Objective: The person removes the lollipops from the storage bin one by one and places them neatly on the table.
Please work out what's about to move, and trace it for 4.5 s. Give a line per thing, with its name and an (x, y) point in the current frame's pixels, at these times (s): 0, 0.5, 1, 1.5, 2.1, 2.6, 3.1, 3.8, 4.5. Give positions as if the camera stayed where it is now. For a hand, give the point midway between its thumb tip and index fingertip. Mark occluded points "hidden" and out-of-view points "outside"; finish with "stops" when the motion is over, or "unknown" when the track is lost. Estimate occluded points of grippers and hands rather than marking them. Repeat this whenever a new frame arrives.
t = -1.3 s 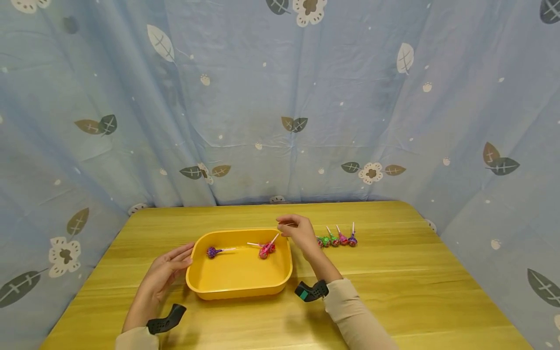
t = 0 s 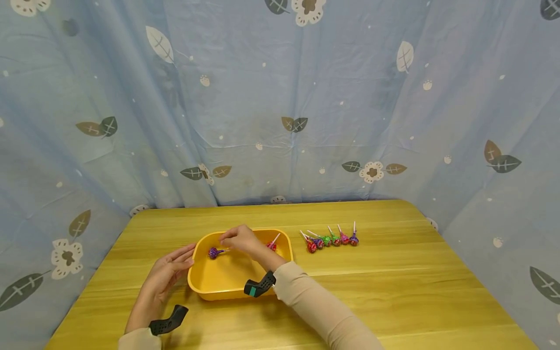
purple lollipop: (215, 253) (216, 253) (214, 258) (217, 263) (224, 258) (244, 253) (269, 242) (296, 241) (315, 241)
right hand: (217, 243) (213, 251) (210, 257) (211, 263) (217, 258) (236, 251) (262, 239) (290, 235) (310, 237)

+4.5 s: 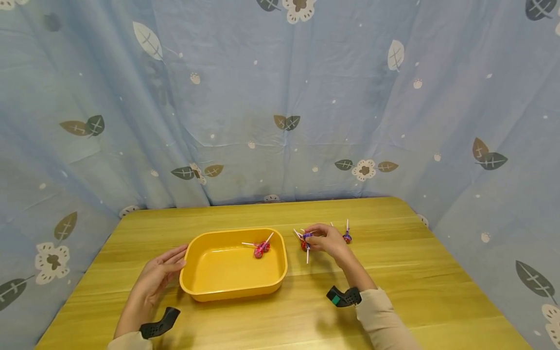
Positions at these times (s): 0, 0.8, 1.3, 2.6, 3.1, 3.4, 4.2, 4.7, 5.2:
purple lollipop: (308, 240) (330, 229) (339, 229) (356, 229) (359, 232) (359, 235) (355, 237) stops
right hand: (303, 236) (328, 223) (338, 223) (356, 227) (359, 229) (359, 233) stops

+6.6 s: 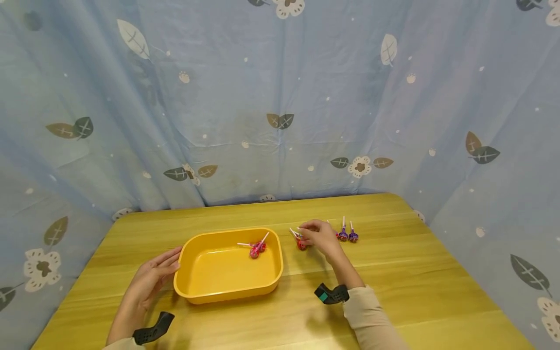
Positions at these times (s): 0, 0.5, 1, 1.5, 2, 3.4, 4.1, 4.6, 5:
pink lollipop: (263, 245) (263, 245) (255, 247) (247, 248) (240, 250) (235, 275) (244, 269) (256, 255) (272, 241)
right hand: (298, 229) (261, 235) (250, 249) (245, 254) (239, 253) (231, 271) (241, 265) (253, 251) (270, 236)

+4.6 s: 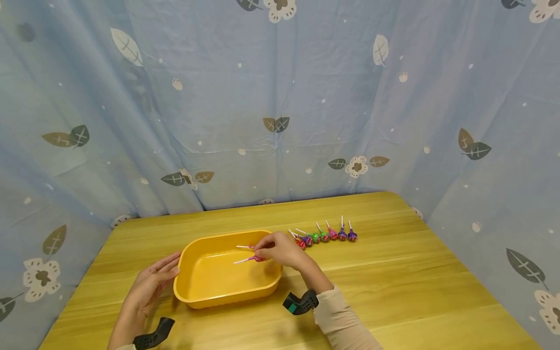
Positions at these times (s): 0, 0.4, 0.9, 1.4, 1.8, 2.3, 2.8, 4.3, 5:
pink lollipop: (255, 258) (271, 242) (293, 230) (323, 231) (338, 230) (354, 229) (362, 233) stops
right hand: (252, 254) (269, 238) (291, 226) (323, 227) (339, 228) (357, 229) (365, 234) (357, 225) (316, 223)

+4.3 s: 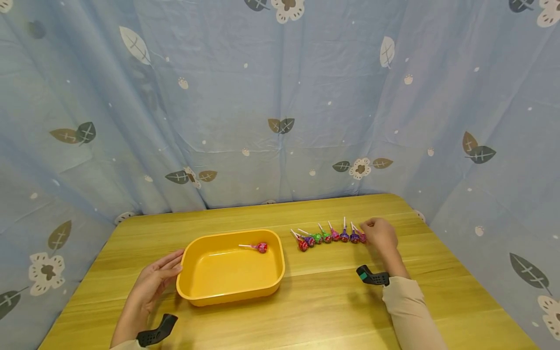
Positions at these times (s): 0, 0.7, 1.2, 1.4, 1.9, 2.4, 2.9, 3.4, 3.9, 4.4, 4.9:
pink lollipop: (259, 248) (259, 248) (259, 248) (259, 248) (254, 249) (253, 254) (252, 256) (250, 253) (256, 250) (267, 243) (280, 242)
right hand: (360, 227) (319, 223) (279, 227) (263, 231) (251, 247) (249, 256) (247, 259) (245, 254) (251, 251) (263, 242) (275, 240)

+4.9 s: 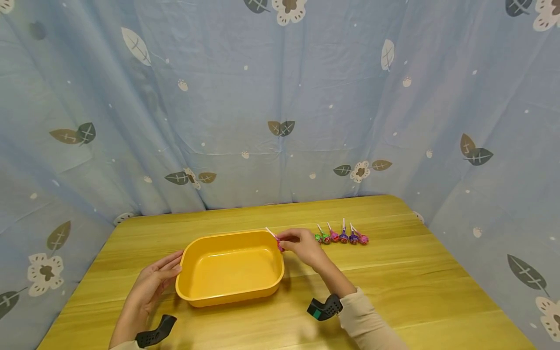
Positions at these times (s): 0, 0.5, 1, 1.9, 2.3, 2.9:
pink lollipop: (280, 243) (299, 241) (321, 246) (359, 242) (371, 237) (372, 239)
right hand: (275, 241) (295, 240) (318, 243) (356, 237) (368, 233) (370, 234)

